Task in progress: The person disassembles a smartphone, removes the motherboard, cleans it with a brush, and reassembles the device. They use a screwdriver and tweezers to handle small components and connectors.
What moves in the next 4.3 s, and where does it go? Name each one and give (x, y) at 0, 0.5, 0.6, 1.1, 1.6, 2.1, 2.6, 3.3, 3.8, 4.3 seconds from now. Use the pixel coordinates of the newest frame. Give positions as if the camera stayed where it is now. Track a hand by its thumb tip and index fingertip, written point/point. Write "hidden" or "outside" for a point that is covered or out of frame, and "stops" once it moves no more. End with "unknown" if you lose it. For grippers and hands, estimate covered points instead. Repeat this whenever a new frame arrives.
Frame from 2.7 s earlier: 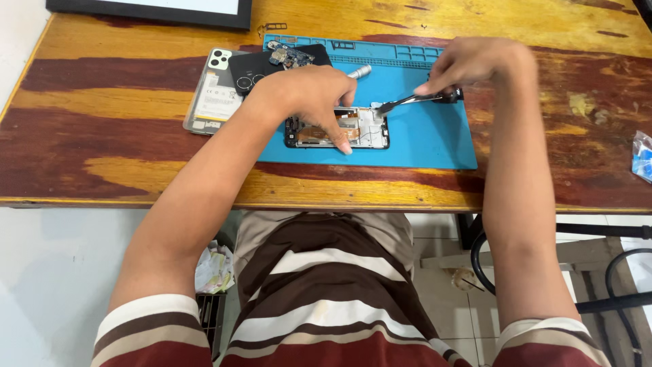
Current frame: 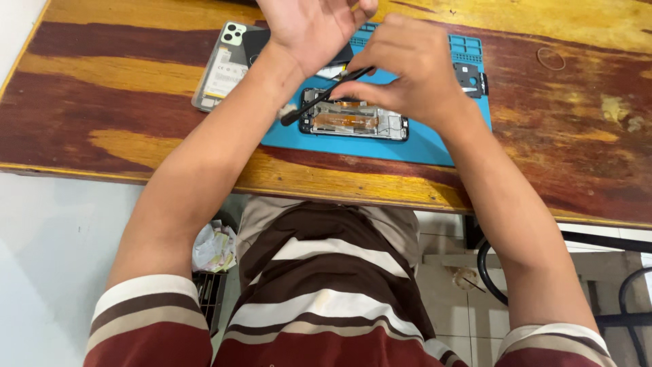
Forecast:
black cleaning brush: (328, 95) (317, 100) (317, 97) (388, 66) (342, 102) (415, 32) (421, 63) stops
metal tweezers: hidden hidden (442, 91) (442, 91) (442, 91) (442, 91) (442, 91) (384, 59) (343, 37) (328, 47)
right hand: (336, 95)/(359, 65) (331, 103)/(351, 76) (330, 103)/(349, 78) (395, 60)/(420, 50) (359, 93)/(384, 83) (424, 26)/(436, 32) (431, 65)/(435, 49) (431, 81)/(428, 62) (357, 34)/(357, 23) (340, 42)/(342, 34)

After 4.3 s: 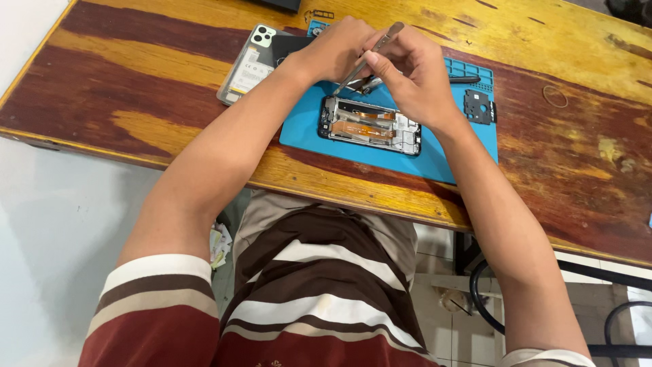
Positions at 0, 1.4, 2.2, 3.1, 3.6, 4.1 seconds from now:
metal tweezers: (369, 58) (387, 53) (380, 58) (363, 64) (345, 61) (332, 62)
left hand: (369, 68)/(363, 63) (376, 64)/(368, 56) (379, 68)/(374, 64) (376, 69)/(367, 63) (388, 35)/(384, 37) unknown
right hand: (368, 57)/(370, 49) (381, 43)/(383, 42) (372, 53)/(380, 54) (357, 62)/(373, 62) (333, 68)/(346, 61) (312, 59)/(313, 66)

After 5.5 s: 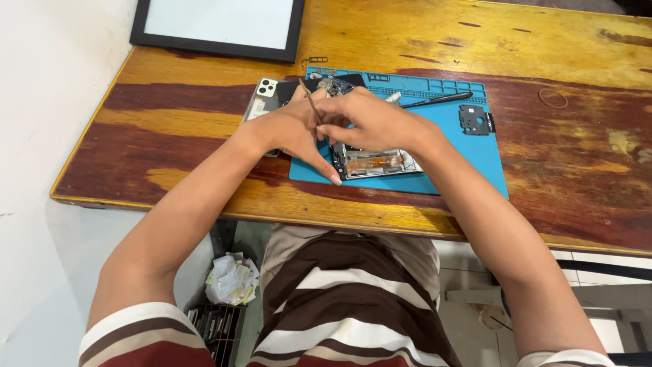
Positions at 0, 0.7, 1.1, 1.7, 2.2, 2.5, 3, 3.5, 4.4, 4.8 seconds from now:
black cleaning brush: (433, 101) (433, 101) (431, 103) (429, 104) (435, 96) (430, 75) (378, 72) (374, 65) (370, 79) (373, 76)
metal tweezers: (312, 105) (299, 108) (339, 38) (448, 83) (453, 86) (451, 59) (400, 62) (394, 59) (390, 72) (396, 71)
left hand: (332, 183)/(336, 134) (330, 182)/(327, 134) (335, 168)/(334, 132) (346, 155)/(349, 138) (345, 140)/(342, 135) (342, 104)/(340, 106) (322, 68)/(329, 51) (326, 76)/(331, 48) (328, 76)/(331, 52) (325, 71)/(333, 55)
right hand: (323, 131)/(317, 126) (314, 126)/(305, 119) (346, 74)/(340, 71) (449, 109)/(449, 92) (459, 95)/(461, 87) (455, 68)/(461, 85) (396, 76)/(411, 82) (385, 78)/(403, 94) (386, 77)/(405, 91) (389, 77)/(408, 89)

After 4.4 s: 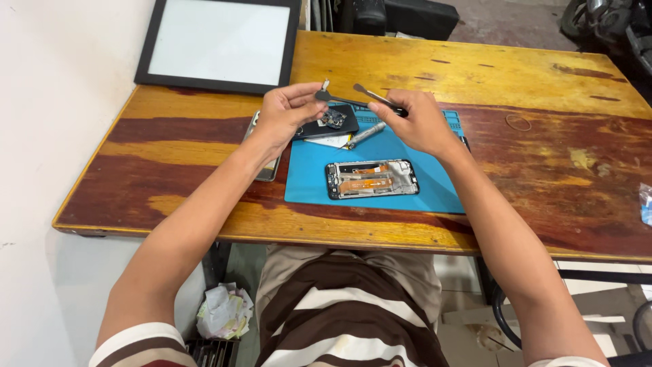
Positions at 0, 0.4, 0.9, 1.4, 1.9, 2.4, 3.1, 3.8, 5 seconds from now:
black cleaning brush: (361, 104) (364, 102) (353, 131) (338, 122) (341, 134) (386, 129) (354, 111) (325, 137) (370, 135)
metal tweezers: (378, 98) (383, 97) (364, 121) (355, 116) (352, 128) (400, 117) (366, 105) (336, 138) (380, 129)
small silver speaker module: (323, 94) (322, 105) (292, 107) (298, 112) (292, 109) (304, 124) (304, 123) (280, 114) (279, 117)
left hand: (322, 103)/(324, 83) (320, 99)/(326, 86) (296, 87)/(296, 107) (302, 87)/(304, 105) (294, 82)/(294, 99) (308, 94)/(303, 113) (281, 77)/(316, 107) (281, 80)/(299, 81) (289, 90)/(302, 92)
right hand: (375, 102)/(392, 114) (377, 103)/(395, 113) (362, 137)/(385, 126) (351, 121)/(368, 126) (355, 135)/(367, 139) (398, 135)/(414, 131) (370, 123)/(378, 131) (333, 147)/(345, 157) (376, 141)/(383, 146)

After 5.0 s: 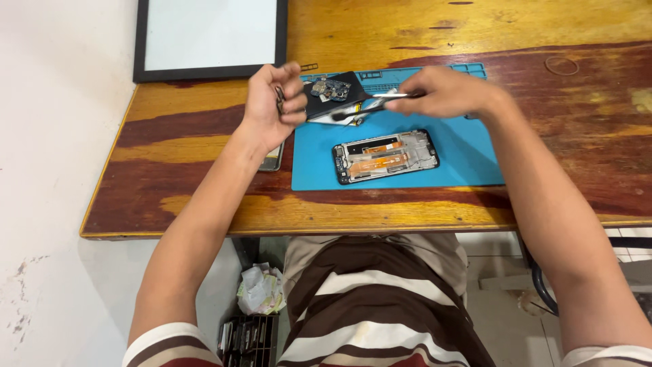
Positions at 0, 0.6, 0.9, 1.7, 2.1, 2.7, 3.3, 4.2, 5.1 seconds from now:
black cleaning brush: (377, 107) (388, 101) (409, 114) stops
metal tweezers: (392, 96) (404, 102) (406, 102) (414, 101) stops
small silver speaker module: (279, 100) (317, 109) (321, 116) (332, 138) (333, 143) (334, 148) (338, 152) stops
left hand: (285, 68)/(300, 68) (329, 121)/(343, 95) (343, 122)/(345, 94) (337, 126)/(336, 125) (338, 135)/(336, 130) (340, 139)/(338, 129) (339, 147)/(342, 134) (337, 156)/(339, 146) (338, 160)/(336, 147)
right hand: (388, 110)/(399, 114) (411, 109)/(419, 98) (379, 85)/(384, 66) (341, 148)/(343, 134) (336, 151)/(345, 137) (338, 155)/(347, 139) (339, 165)/(348, 145) (350, 170)/(344, 160) (358, 175)/(350, 173)

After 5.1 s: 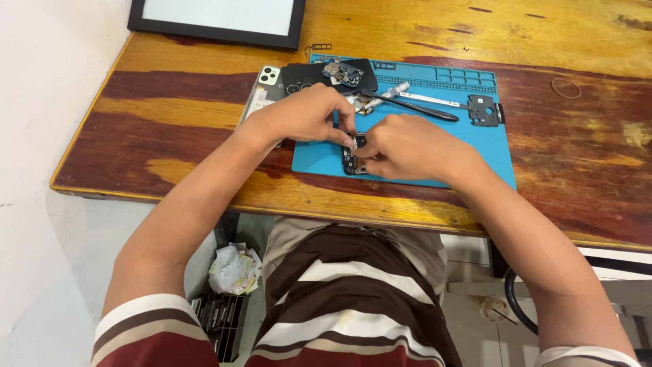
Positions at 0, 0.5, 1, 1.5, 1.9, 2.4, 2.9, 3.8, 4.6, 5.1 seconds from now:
black cleaning brush: (410, 105) (410, 105) (410, 105) (410, 105) (410, 105) (410, 105) (410, 105) (405, 103) (410, 106) (407, 90)
opened phone frame with orange flex cables: (372, 158) (372, 158) (372, 158) (372, 158) (387, 155) (395, 152) (384, 156) (385, 156) (389, 159) (389, 160)
left hand: (350, 148)/(350, 135) (337, 150)/(341, 138) (334, 150)/(339, 136) (335, 160)/(345, 142) (343, 166)/(346, 142) (362, 173)/(364, 138) (354, 173)/(365, 129) (359, 178)/(360, 151) (345, 179)/(362, 157) (344, 180)/(361, 161)
right hand: (370, 167)/(361, 163) (373, 168)/(363, 165) (370, 163)/(364, 162) (380, 163)/(362, 157) (377, 166)/(357, 160) (402, 151)/(392, 129) (392, 140)/(388, 134) (428, 110)/(427, 101) (412, 109)/(419, 101) (418, 106)/(420, 103)

